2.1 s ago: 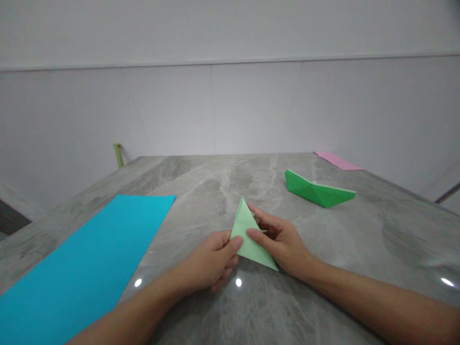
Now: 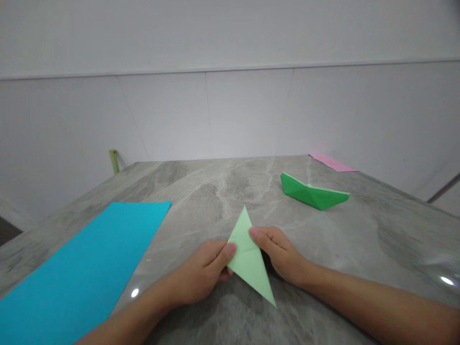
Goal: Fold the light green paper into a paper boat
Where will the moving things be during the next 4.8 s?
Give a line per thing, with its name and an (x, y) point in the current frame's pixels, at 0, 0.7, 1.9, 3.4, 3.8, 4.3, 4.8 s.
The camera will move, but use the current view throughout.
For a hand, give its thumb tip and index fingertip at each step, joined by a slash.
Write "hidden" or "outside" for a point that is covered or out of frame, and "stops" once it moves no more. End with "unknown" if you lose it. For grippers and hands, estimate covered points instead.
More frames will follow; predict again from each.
light green folded paper: (249, 257) (249, 263) (245, 268) (241, 282) (243, 283) (238, 289) (241, 293)
left hand: (239, 246)/(235, 272) (244, 249)/(246, 268) (242, 251)/(249, 256) (243, 258)/(250, 263) (249, 257)/(249, 279) (249, 265)/(237, 292) (252, 270)/(233, 295)
right hand: (250, 230)/(251, 257) (249, 236)/(251, 264) (251, 257)/(261, 276) (242, 270)/(263, 285) (244, 265)/(264, 290) (244, 264)/(270, 288) (248, 250)/(274, 275)

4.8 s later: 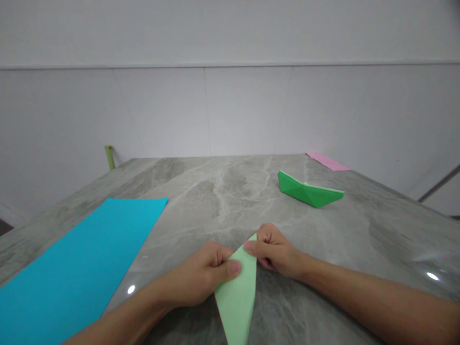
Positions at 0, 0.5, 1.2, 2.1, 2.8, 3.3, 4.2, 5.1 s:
light green folded paper: (236, 287) (234, 286) (240, 284) (240, 289) (235, 259) (235, 255) (218, 235) (211, 228)
left hand: (248, 265)/(229, 289) (242, 258)/(238, 288) (245, 258)/(257, 276) (246, 263)/(256, 288) (230, 236)/(230, 255) (230, 232)/(229, 251) (210, 220)/(206, 241) (206, 216)/(204, 236)
right hand: (244, 246)/(270, 270) (253, 232)/(251, 256) (247, 239)/(237, 253) (247, 231)/(256, 264) (238, 246)/(255, 276) (238, 252)/(257, 275) (237, 265)/(252, 275) (236, 250)/(247, 265)

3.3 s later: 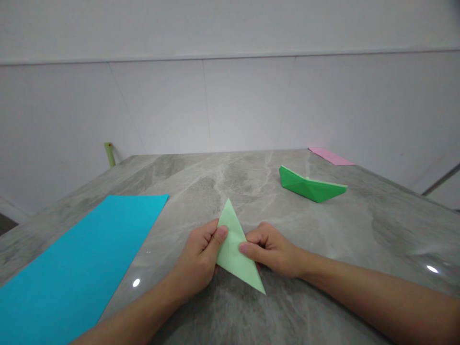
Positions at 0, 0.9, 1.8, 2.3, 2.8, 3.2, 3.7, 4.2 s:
light green folded paper: (236, 250) (219, 230) (212, 223) (228, 245) (238, 273) (243, 251) (224, 239) (231, 229)
left hand: (231, 228)/(230, 246) (211, 216)/(207, 236) (207, 211)/(205, 232) (222, 219)/(216, 240) (241, 210)/(233, 233) (241, 181)/(241, 210) (214, 179)/(220, 206) (230, 212)/(222, 226)
right hand: (239, 247)/(259, 269) (239, 260)/(254, 269) (237, 245)/(248, 260) (241, 255)/(256, 273) (239, 263)/(262, 282) (240, 242)/(259, 262) (239, 253)/(256, 270) (240, 243)/(257, 264)

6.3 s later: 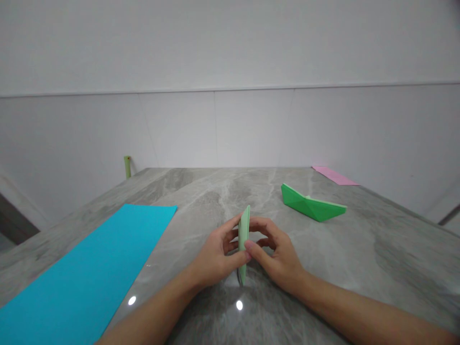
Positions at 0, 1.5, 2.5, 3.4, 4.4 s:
light green folded paper: (244, 241) (244, 243) (242, 238) (237, 230) (235, 246)
left hand: (255, 253)/(253, 214) (252, 251)/(250, 216) (235, 243)/(244, 213) (236, 225)/(238, 220) (228, 216)/(218, 239)
right hand: (247, 243)/(245, 222) (249, 244)/(245, 223) (257, 233)/(246, 223) (257, 235)/(243, 223) (234, 258)/(238, 268)

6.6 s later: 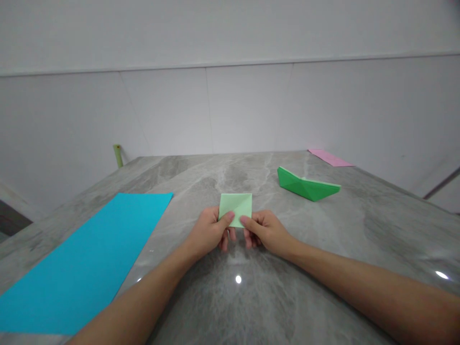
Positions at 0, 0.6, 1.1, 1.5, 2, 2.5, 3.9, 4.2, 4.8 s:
light green folded paper: (236, 210) (238, 219) (235, 225) (236, 232) (238, 231) (237, 247) (247, 238) (242, 234) (240, 229)
left hand: (239, 213)/(233, 235) (243, 221)/(229, 246) (242, 220)/(237, 234) (239, 220)/(233, 236) (237, 213)/(234, 219) (246, 226)/(238, 238) (245, 224)/(237, 238) (242, 222)/(233, 237) (238, 218)/(234, 232)
right hand: (238, 218)/(247, 240) (246, 214)/(251, 236) (241, 219)/(246, 231) (239, 224)/(249, 243) (246, 212)/(252, 227) (241, 229)/(254, 251) (248, 213)/(258, 231) (244, 213)/(252, 232) (238, 219)/(246, 233)

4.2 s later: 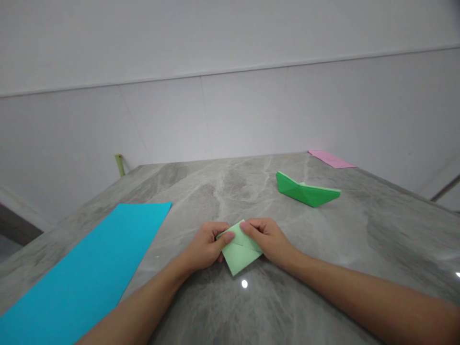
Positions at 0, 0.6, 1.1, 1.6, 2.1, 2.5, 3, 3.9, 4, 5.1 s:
light green folded paper: (239, 247) (238, 241) (247, 251) (241, 239) (241, 236) (236, 228) (238, 231) (237, 227) (234, 225) (228, 224)
left hand: (239, 235)/(231, 250) (235, 230)/(232, 244) (243, 242)/(236, 256) (239, 231)/(239, 248) (243, 236)/(240, 258) (234, 227)/(231, 249) (238, 233)/(232, 253) (241, 235)/(237, 256) (239, 232)/(236, 252) (238, 237)/(236, 253)
right hand: (241, 226)/(251, 244) (235, 231)/(244, 245) (240, 229)/(245, 244) (243, 221)/(249, 241) (246, 215)/(252, 233) (236, 231)/(239, 250) (246, 219)/(251, 241) (237, 235)/(244, 253) (239, 230)/(245, 246) (241, 227)/(253, 250)

